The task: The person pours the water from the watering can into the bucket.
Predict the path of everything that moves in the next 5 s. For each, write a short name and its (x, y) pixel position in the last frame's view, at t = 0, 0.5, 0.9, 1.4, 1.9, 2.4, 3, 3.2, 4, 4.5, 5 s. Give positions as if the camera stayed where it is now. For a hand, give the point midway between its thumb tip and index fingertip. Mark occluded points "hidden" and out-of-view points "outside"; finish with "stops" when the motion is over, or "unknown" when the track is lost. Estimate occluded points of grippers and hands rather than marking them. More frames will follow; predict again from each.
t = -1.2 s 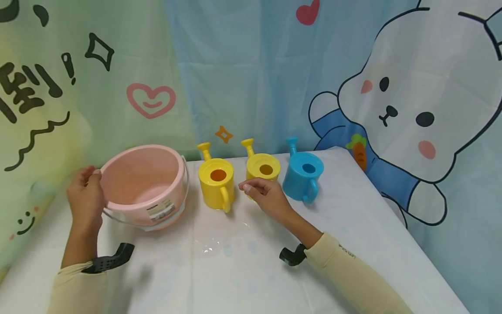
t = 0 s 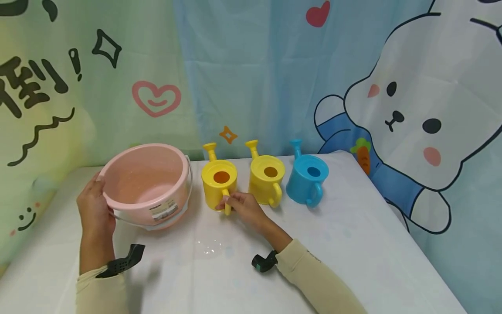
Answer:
yellow watering can: (220, 185) (221, 185) (224, 184) (230, 186) (232, 180) (230, 176) (226, 167) (224, 166) (218, 162) (217, 157) (217, 156)
right hand: (230, 199) (235, 194) (245, 190) (251, 189) (257, 184) (261, 175) (259, 158) (257, 154) (242, 145) (239, 136) (237, 135)

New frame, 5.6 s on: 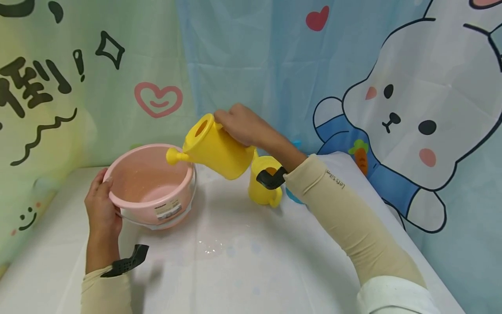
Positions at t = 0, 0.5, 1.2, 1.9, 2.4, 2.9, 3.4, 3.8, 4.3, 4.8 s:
right hand: (231, 127) (229, 128) (224, 128) (222, 129) (219, 128) (220, 126) (218, 124) (216, 125) (220, 119) (218, 119)

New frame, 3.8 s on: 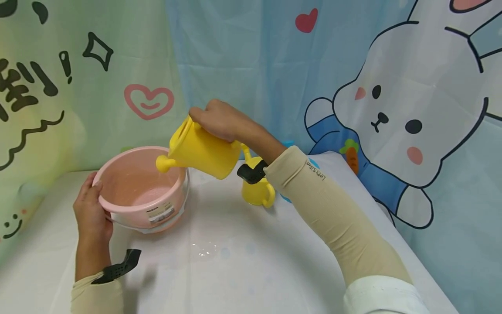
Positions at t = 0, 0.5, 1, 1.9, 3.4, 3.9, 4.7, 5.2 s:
right hand: (208, 126) (211, 121) (209, 121) (210, 118) (203, 124) (200, 122) (197, 121) (193, 120)

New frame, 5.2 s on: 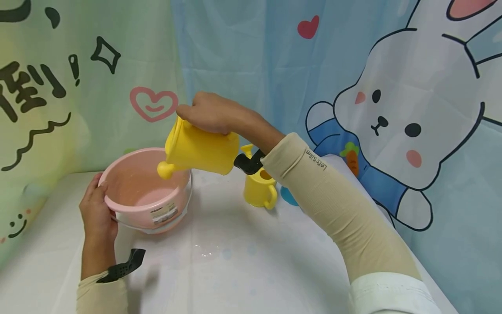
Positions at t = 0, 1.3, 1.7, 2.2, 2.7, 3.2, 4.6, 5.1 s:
yellow watering can: (202, 148) (199, 148) (200, 143) (197, 141) (199, 143) (197, 146) (200, 156) (198, 164)
right hand: (199, 121) (191, 120) (192, 115) (190, 113) (192, 116) (191, 119) (225, 138) (228, 147)

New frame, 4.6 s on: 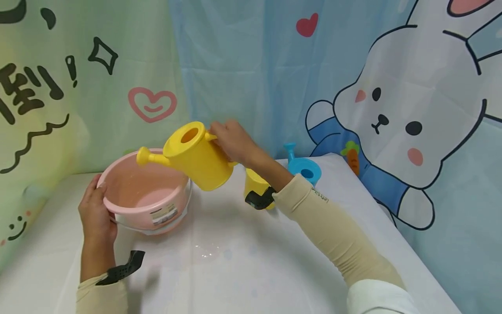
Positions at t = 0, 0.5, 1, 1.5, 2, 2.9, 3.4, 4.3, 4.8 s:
yellow watering can: (198, 157) (197, 165) (206, 165) (222, 157) (225, 169) (224, 183) (223, 187) (223, 194) (226, 198)
right hand: (224, 138) (227, 147) (241, 155) (248, 162) (248, 173) (243, 180) (241, 184) (240, 198) (243, 204)

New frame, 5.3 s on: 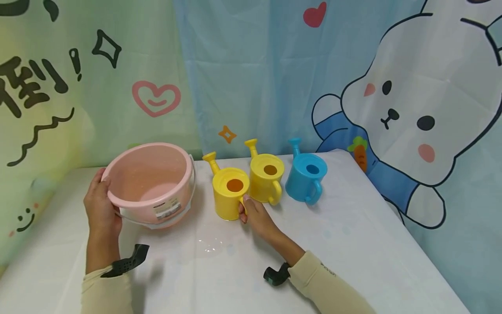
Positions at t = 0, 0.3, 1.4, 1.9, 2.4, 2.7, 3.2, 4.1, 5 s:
right hand: (249, 202) (248, 202) (291, 176) (299, 175) (292, 179) (288, 181) (280, 185) (281, 183) (296, 177)

